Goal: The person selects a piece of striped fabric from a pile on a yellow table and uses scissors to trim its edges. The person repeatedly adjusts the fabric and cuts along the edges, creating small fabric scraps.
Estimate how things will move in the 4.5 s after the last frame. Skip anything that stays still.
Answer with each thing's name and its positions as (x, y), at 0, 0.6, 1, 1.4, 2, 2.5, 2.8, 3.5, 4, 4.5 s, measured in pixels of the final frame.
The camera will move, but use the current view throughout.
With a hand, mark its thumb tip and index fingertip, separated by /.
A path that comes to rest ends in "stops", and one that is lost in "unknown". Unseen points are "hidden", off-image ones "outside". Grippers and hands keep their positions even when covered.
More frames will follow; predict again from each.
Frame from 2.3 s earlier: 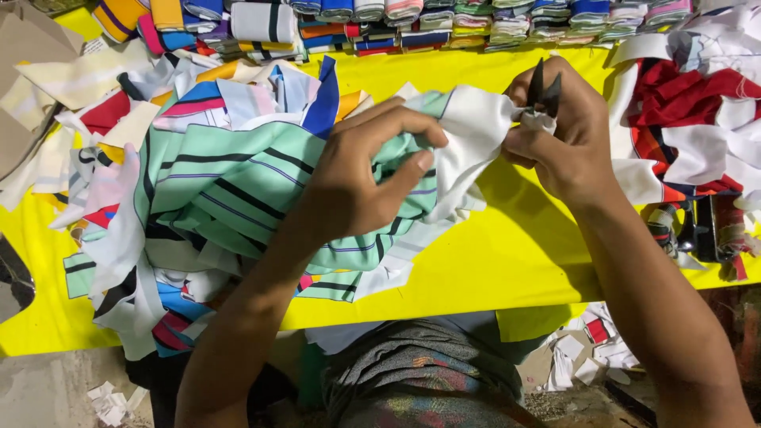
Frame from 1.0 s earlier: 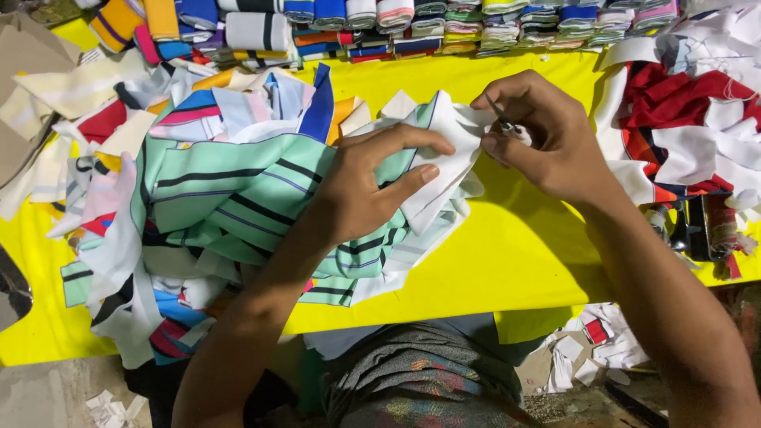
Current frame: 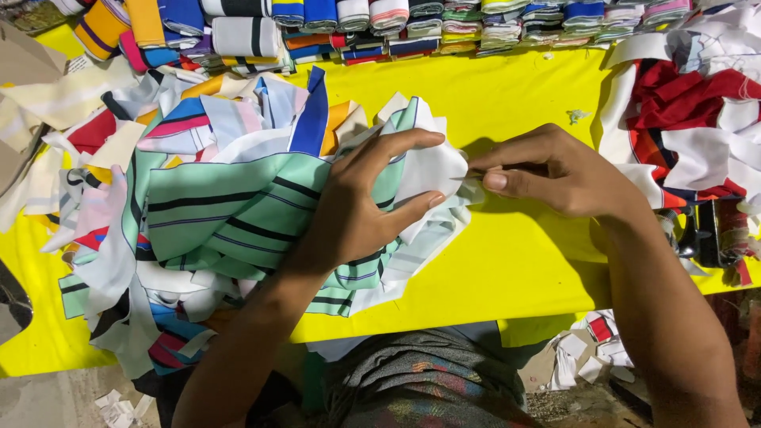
left hand: (442, 197)/(433, 141) (443, 200)/(435, 142) (445, 199)/(434, 140) (445, 202)/(435, 143) (448, 206)/(439, 145) (449, 205)/(441, 147) (451, 204)/(446, 149) (446, 198)/(446, 154) (451, 203)/(452, 158) (450, 201)/(455, 160)
right hand: (489, 181)/(461, 178) (486, 182)/(462, 175) (488, 180)/(466, 177) (487, 182)/(465, 176) (479, 183)/(459, 181) (480, 180)/(462, 177) (472, 184)/(457, 181) (473, 186)/(460, 183) (468, 190)/(458, 191) (464, 189)/(469, 201)

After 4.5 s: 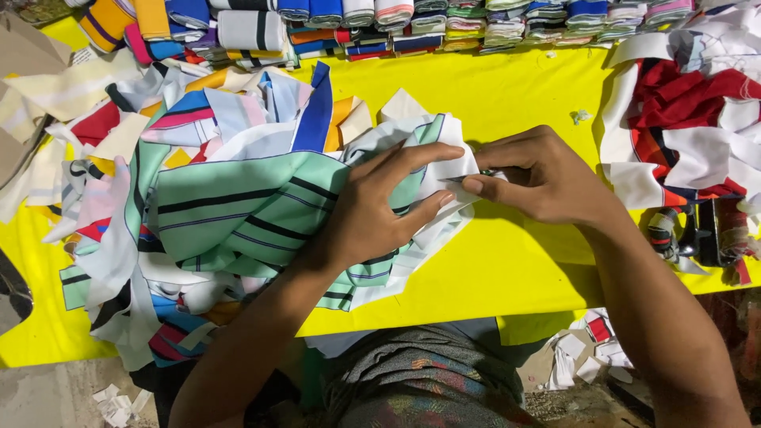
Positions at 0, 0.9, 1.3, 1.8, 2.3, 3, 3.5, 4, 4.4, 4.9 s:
right hand: (465, 183)/(470, 196) (464, 185)/(472, 196) (462, 190)/(459, 196) (462, 187)/(457, 188) (465, 186)/(462, 194) (457, 190)/(453, 196) (459, 186)/(460, 194) (454, 186)/(454, 195) (456, 185)/(454, 197) (457, 185)/(457, 200)

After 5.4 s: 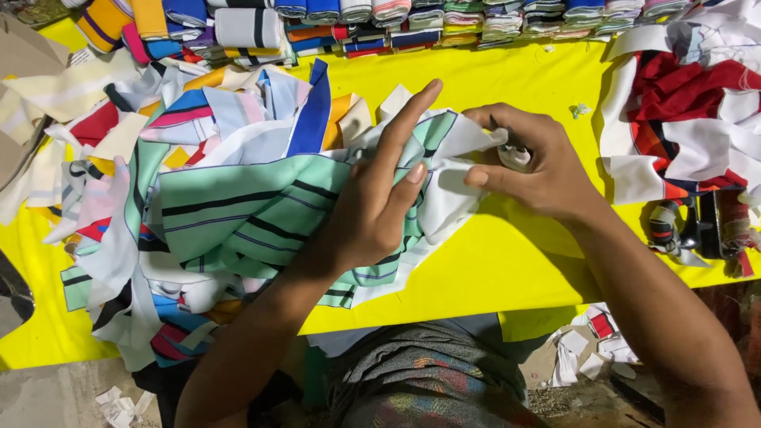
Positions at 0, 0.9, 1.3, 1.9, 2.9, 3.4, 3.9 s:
black thread snips: (509, 150) (563, 109) (535, 119) (521, 138) (509, 133) (481, 161) (480, 162)
left hand: (422, 169)/(432, 95) (401, 157)/(432, 131) (411, 155)/(439, 164) (441, 168)/(453, 160) (439, 173)/(438, 152) (442, 173)/(441, 145) (448, 175)/(448, 152)
right hand: (468, 175)/(458, 129) (522, 125)/(526, 111) (504, 132)/(511, 131) (487, 149)/(489, 153) (515, 144)/(501, 125) (486, 174)/(470, 158) (476, 174)/(464, 161)

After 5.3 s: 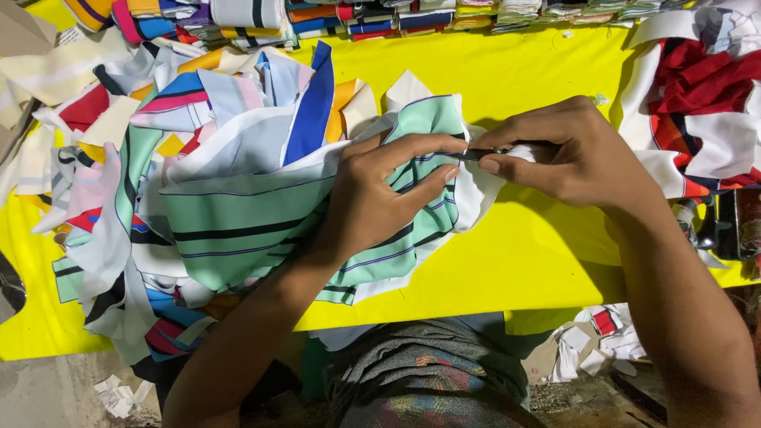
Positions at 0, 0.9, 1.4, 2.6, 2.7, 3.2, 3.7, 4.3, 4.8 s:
right hand: (483, 167)/(472, 152) (478, 169)/(467, 154) (479, 169)/(470, 155) (478, 170)/(470, 154) (478, 170)/(470, 156) (480, 174)/(470, 159) (482, 174)/(472, 159) (480, 179)/(474, 168) (478, 178)/(471, 166)

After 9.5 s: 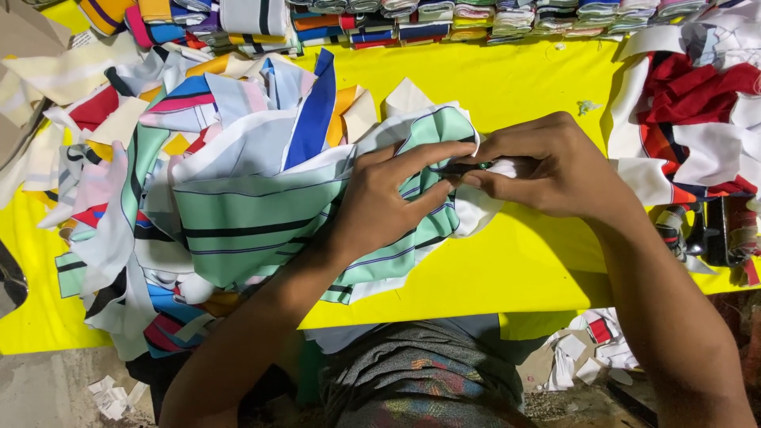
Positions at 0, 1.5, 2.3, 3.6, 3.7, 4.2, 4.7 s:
mint green striped fabric with white border: (327, 216) (327, 215) (327, 216) (332, 216) (329, 215) (351, 202) (354, 205)
black thread snips: (470, 168) (471, 169) (472, 169) (501, 155) (495, 153) (597, 114) (523, 112)
left hand: (446, 178)/(473, 141) (443, 177)/(472, 140) (447, 177)/(476, 140) (448, 173)/(463, 115) (446, 172)/(463, 119) (394, 168)/(392, 134) (385, 129)/(390, 58)
right hand: (468, 176)/(464, 173) (469, 179)/(461, 174) (470, 179)/(463, 173) (460, 174)/(467, 144) (461, 172)/(474, 139) (552, 119)/(569, 121) (490, 120)/(508, 121)

